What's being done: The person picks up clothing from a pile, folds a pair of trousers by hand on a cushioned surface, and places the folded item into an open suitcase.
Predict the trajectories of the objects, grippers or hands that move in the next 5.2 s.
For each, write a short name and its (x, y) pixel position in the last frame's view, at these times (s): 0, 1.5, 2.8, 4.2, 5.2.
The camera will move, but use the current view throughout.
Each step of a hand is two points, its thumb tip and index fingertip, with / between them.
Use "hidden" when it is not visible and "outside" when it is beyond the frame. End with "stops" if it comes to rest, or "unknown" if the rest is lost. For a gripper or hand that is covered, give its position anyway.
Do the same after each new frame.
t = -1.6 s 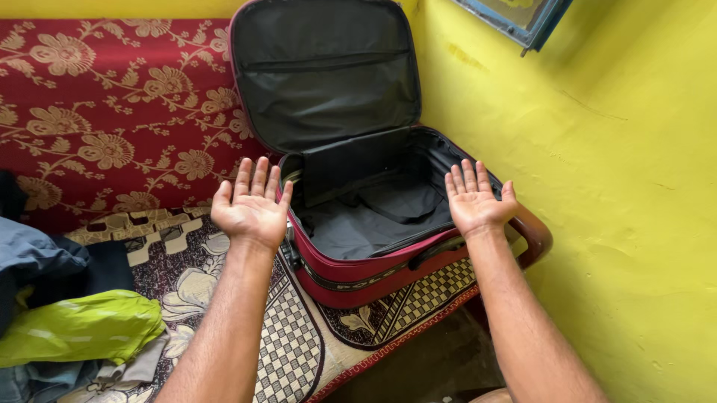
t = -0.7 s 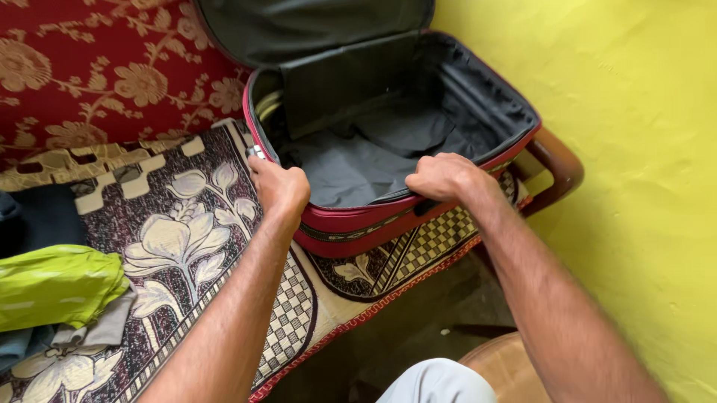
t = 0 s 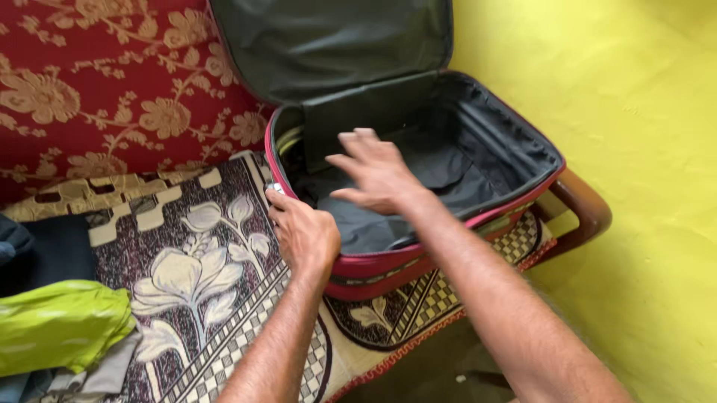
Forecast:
red suitcase: (392, 162) (397, 131) stops
left hand: (310, 211)/(261, 189) outside outside outside outside
right hand: (339, 197)/(334, 156) (204, 199)/(211, 136) outside outside outside

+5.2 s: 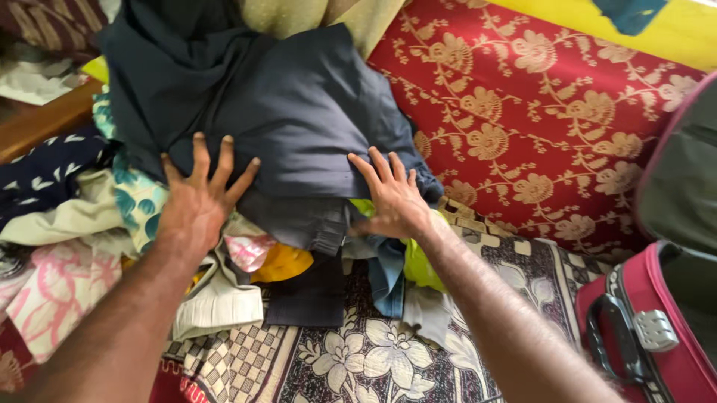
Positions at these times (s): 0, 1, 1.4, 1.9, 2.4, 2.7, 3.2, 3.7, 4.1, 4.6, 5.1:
navy blue trousers: (274, 112) (257, 91) (335, 124) (464, 120) (554, 205) (583, 239) outside outside outside (471, 360) outside
left hand: (220, 212)/(256, 160) (256, 203)/(238, 127) (213, 49)/(220, 19) (390, 17)/(403, 4) outside/(683, 145) outside outside outside (686, 42)/(630, 37) (339, 260)/(331, 245) (438, 257)/(419, 213)
right hand: (358, 233)/(354, 155) (406, 110)/(405, 105) (460, 135)/(482, 99) outside outside outside outside outside outside (527, 358)/(532, 306) (706, 347)/(704, 336)

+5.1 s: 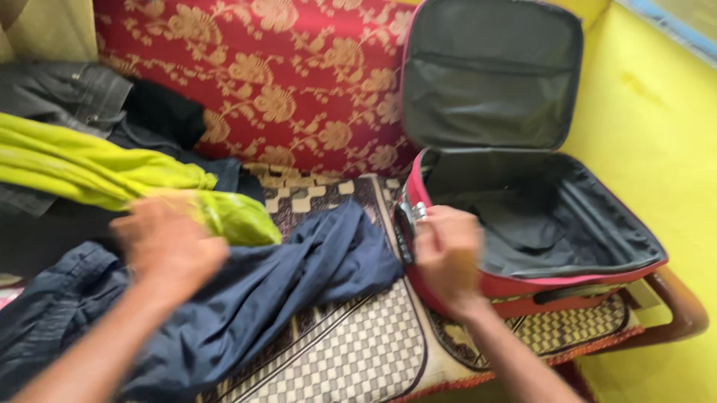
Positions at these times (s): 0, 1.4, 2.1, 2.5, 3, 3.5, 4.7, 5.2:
navy blue trousers: (213, 308) (213, 308) (213, 308) (213, 308) (213, 308) (213, 308) (260, 329) (269, 333)
left hand: (208, 238)/(174, 203) (404, 201)/(377, 172) (430, 202)/(419, 165) (435, 213)/(414, 175) (484, 173)/(472, 129) (446, 159)/(440, 99) (288, 254)/(286, 228) (308, 294)/(302, 279)
right hand: (425, 231)/(425, 223) (546, 241)/(604, 254) (575, 249)/(630, 246) (585, 248)/(614, 242) (537, 178)/(558, 150) (514, 162)/(544, 129) (395, 272)/(406, 251) (440, 261)/(448, 244)

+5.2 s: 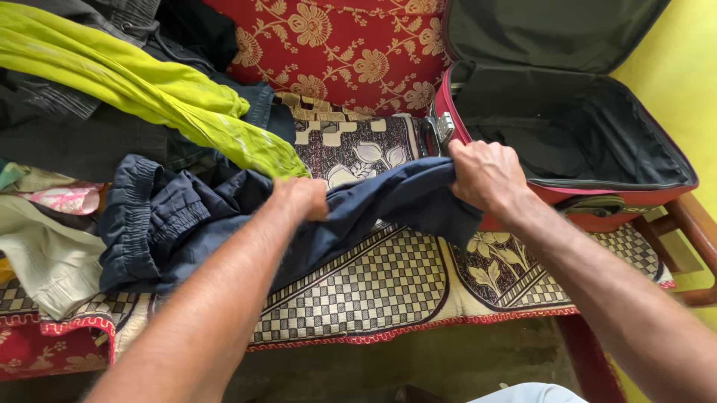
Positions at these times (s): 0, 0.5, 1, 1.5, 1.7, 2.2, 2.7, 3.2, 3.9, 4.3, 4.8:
navy blue trousers: (291, 229) (270, 228) (282, 226) (288, 211) (329, 205) (315, 224) (273, 205) (245, 238) (248, 239) (242, 219) (260, 222)
left hand: (327, 213)/(321, 201) (319, 237)/(326, 234) (334, 245)/(318, 220) (443, 176)/(434, 169) (384, 142)/(401, 139) (375, 163)/(387, 152) (131, 96)/(130, 106) (204, 180)/(224, 161) (232, 206)/(215, 204) (258, 197)/(252, 190) (285, 190)/(269, 188)
right hand: (456, 180)/(465, 164) (440, 226)/(462, 229) (492, 170)/(490, 186) (449, 146)/(428, 137) (449, 141)/(447, 114) (457, 139)/(449, 133) (413, 253)/(416, 218) (450, 241)/(438, 236) (490, 227)/(512, 218) (456, 218)/(442, 186) (387, 204)/(387, 201)

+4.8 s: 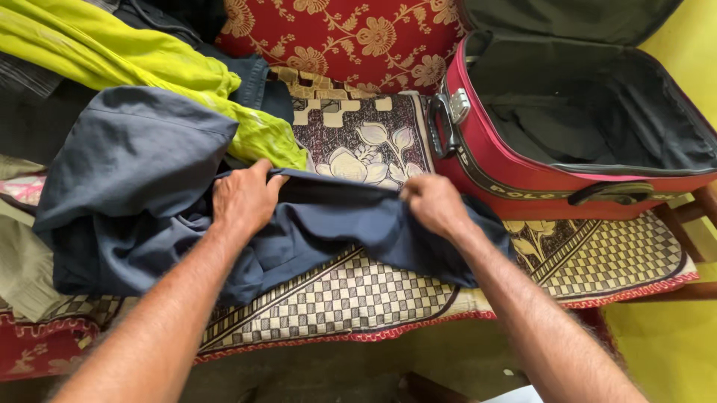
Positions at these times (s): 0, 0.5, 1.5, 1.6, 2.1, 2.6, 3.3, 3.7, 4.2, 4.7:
navy blue trousers: (258, 224) (252, 220) (271, 219) (277, 207) (314, 212) (294, 220) (282, 242) (296, 242) (292, 229) (300, 234)
left hand: (285, 177)/(268, 175) (264, 167)/(249, 159) (308, 148)/(302, 155) (294, 126)/(291, 131) (327, 146)/(318, 152) (323, 261)/(320, 220) (161, 317)/(165, 299) (306, 233)/(302, 196) (333, 209)/(338, 190) (369, 231)/(369, 192)
right hand: (401, 193)/(401, 188) (440, 239)/(432, 225) (476, 240)/(478, 216) (497, 222)/(493, 211) (557, 215)/(569, 206) (396, 253)/(401, 214) (375, 230)/(376, 198) (360, 239)/(363, 205) (472, 236)/(480, 225) (570, 232)/(571, 227)

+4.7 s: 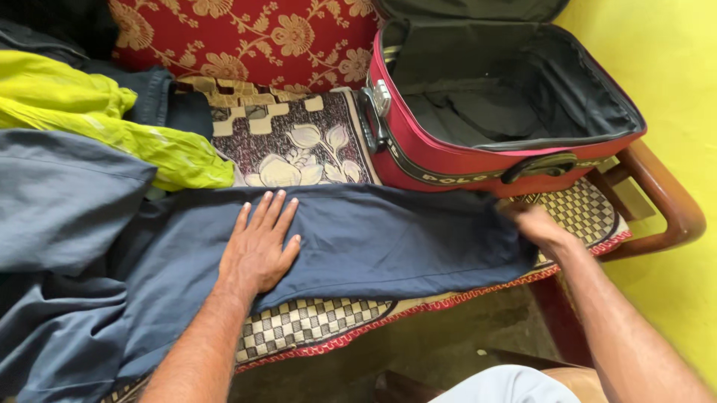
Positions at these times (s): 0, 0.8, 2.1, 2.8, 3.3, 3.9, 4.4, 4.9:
navy blue trousers: (230, 252) (203, 260) (231, 260) (222, 265) (217, 265) (215, 269) (196, 270) (186, 289)
left hand: (298, 238)/(292, 198) (293, 242)/(281, 203) (185, 272)/(175, 225) outside/(20, 225) outside (19, 271)/outside outside (91, 226)/(110, 193)
right hand: (502, 207)/(506, 202) (348, 257)/(350, 214) (273, 228)/(289, 186) (127, 326)/(131, 263) (138, 335)/(142, 259) (136, 334)/(144, 259) (127, 330)/(142, 259) (128, 237)/(115, 213)

